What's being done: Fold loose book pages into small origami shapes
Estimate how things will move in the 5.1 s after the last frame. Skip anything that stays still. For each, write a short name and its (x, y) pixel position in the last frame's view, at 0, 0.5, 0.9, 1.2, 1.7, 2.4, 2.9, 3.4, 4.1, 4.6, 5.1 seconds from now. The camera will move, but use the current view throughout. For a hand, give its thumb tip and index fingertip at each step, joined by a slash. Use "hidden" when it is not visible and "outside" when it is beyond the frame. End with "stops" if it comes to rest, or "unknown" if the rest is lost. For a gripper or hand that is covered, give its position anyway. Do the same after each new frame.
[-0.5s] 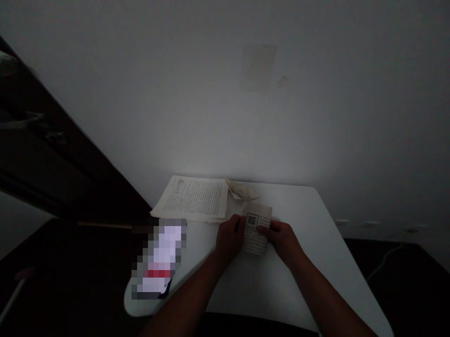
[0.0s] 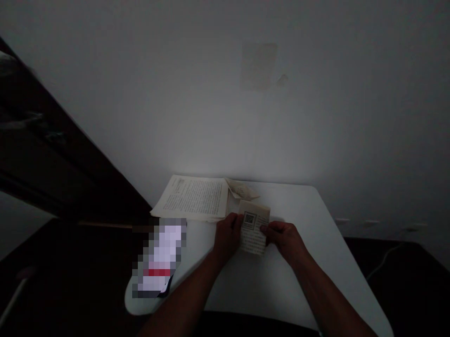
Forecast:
folded book page with QR code: (254, 227) (255, 231) (255, 234) (256, 234) (257, 235) (256, 236) (253, 231) (251, 227) (248, 224) (245, 221) (243, 219)
left hand: (242, 216)/(242, 227) (243, 218)/(242, 229) (243, 219)/(242, 231) (244, 219)/(242, 232) (245, 220)/(242, 232) (245, 221)/(243, 232) (240, 217)/(240, 228) (238, 215)/(237, 226) (236, 213)/(236, 224) (232, 211)/(234, 221) (230, 211)/(231, 221)
right hand: (263, 228)/(261, 231) (266, 225)/(262, 227) (267, 224)/(263, 224) (268, 223)/(265, 223) (271, 222)/(268, 220) (272, 222)/(267, 222) (262, 230)/(261, 240) (259, 236)/(262, 247) stops

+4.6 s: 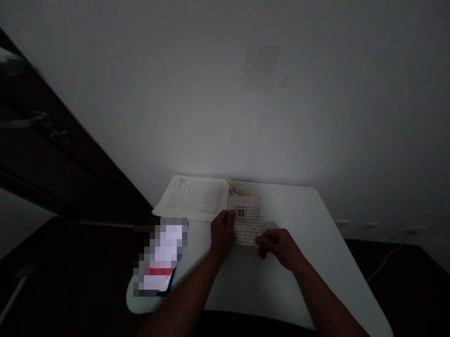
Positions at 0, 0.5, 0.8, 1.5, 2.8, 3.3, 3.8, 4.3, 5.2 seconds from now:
folded book page with QR code: (246, 221) (244, 219) (248, 217) (257, 240) (269, 220) (261, 243) (263, 232) (263, 230) (263, 222)
left hand: (233, 211)/(235, 221) (231, 211)/(232, 221) (235, 214)/(233, 225) (259, 265)/(258, 227) (248, 230)/(248, 233) (249, 233)/(252, 230) (245, 227)/(249, 225) (244, 225)/(243, 216) (244, 237)/(244, 233)
right hand: (257, 239)/(260, 250) (257, 238)/(260, 248) (267, 227)/(266, 233) (272, 228)/(274, 237) (291, 226)/(290, 224) (269, 237)/(261, 230) (266, 276)/(258, 242) (267, 257)/(257, 246) (268, 234)/(269, 245)

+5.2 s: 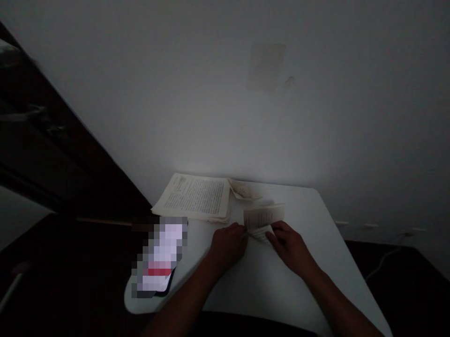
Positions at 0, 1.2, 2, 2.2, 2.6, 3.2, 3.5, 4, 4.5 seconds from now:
left hand: (245, 237)/(245, 234) (269, 261)/(265, 234) (269, 259)/(258, 230) (268, 258)/(258, 230) (268, 256)/(257, 229) (266, 253)/(258, 229) (264, 250)/(259, 231) (268, 259)/(269, 240) (271, 269)/(262, 237)
right hand: (269, 234)/(270, 246) (274, 230)/(279, 241) (277, 228)/(278, 238) (278, 228)/(279, 238) (277, 228)/(279, 237) (278, 228)/(279, 237) (277, 228)/(279, 237) (277, 228)/(279, 237) (270, 236)/(282, 240)

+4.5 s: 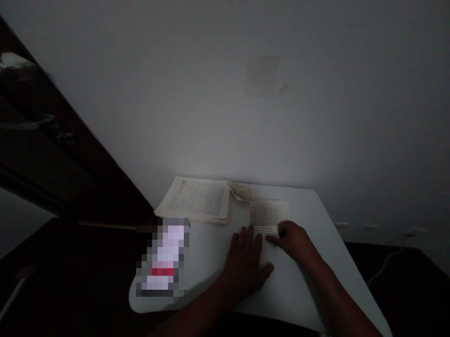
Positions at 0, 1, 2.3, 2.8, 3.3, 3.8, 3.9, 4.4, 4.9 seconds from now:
folded book page with QR code: (269, 222) (275, 227) (272, 238) (274, 236) (270, 259) (270, 255) (271, 251) (268, 241) (266, 241)
left hand: (272, 268)/(262, 237) (271, 266)/(260, 233) (253, 244)/(252, 237) (251, 239)/(254, 236) (246, 244)/(249, 242) (246, 254)/(248, 256) (245, 254)/(247, 256) (248, 250)/(244, 252) (247, 248)/(243, 250)
right hand: (270, 237)/(282, 240) (287, 255)/(292, 251) (278, 243)/(280, 239) (280, 232)/(289, 216) (296, 251)/(284, 246) (295, 274)/(280, 259) (292, 269)/(280, 259) (281, 253)/(280, 251) (280, 251)/(288, 261)

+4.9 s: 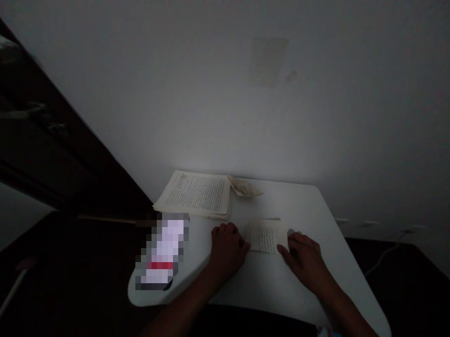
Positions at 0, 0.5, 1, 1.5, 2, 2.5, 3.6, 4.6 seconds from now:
folded book page with QR code: (266, 237) (266, 236) (263, 236) (259, 230) (259, 233) (259, 232) stops
right hand: (281, 247)/(288, 256) (278, 247)/(288, 251) (255, 243)/(284, 216) (253, 239)/(278, 212) (255, 239)/(276, 212) (258, 240)/(278, 212) (263, 240)/(277, 213) (269, 241)/(284, 214)

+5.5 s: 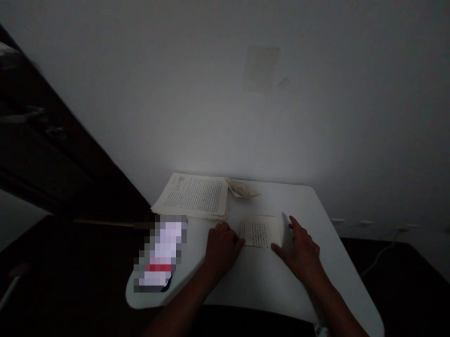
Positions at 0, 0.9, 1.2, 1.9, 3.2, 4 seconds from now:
folded book page with QR code: (259, 231) (261, 230) (262, 228) (260, 243) (264, 233) (264, 232)
right hand: (276, 243)/(292, 218) (282, 240)/(295, 218) (277, 236)/(286, 215) (273, 267)/(262, 260) (267, 242)/(264, 250) (266, 247)/(268, 253)

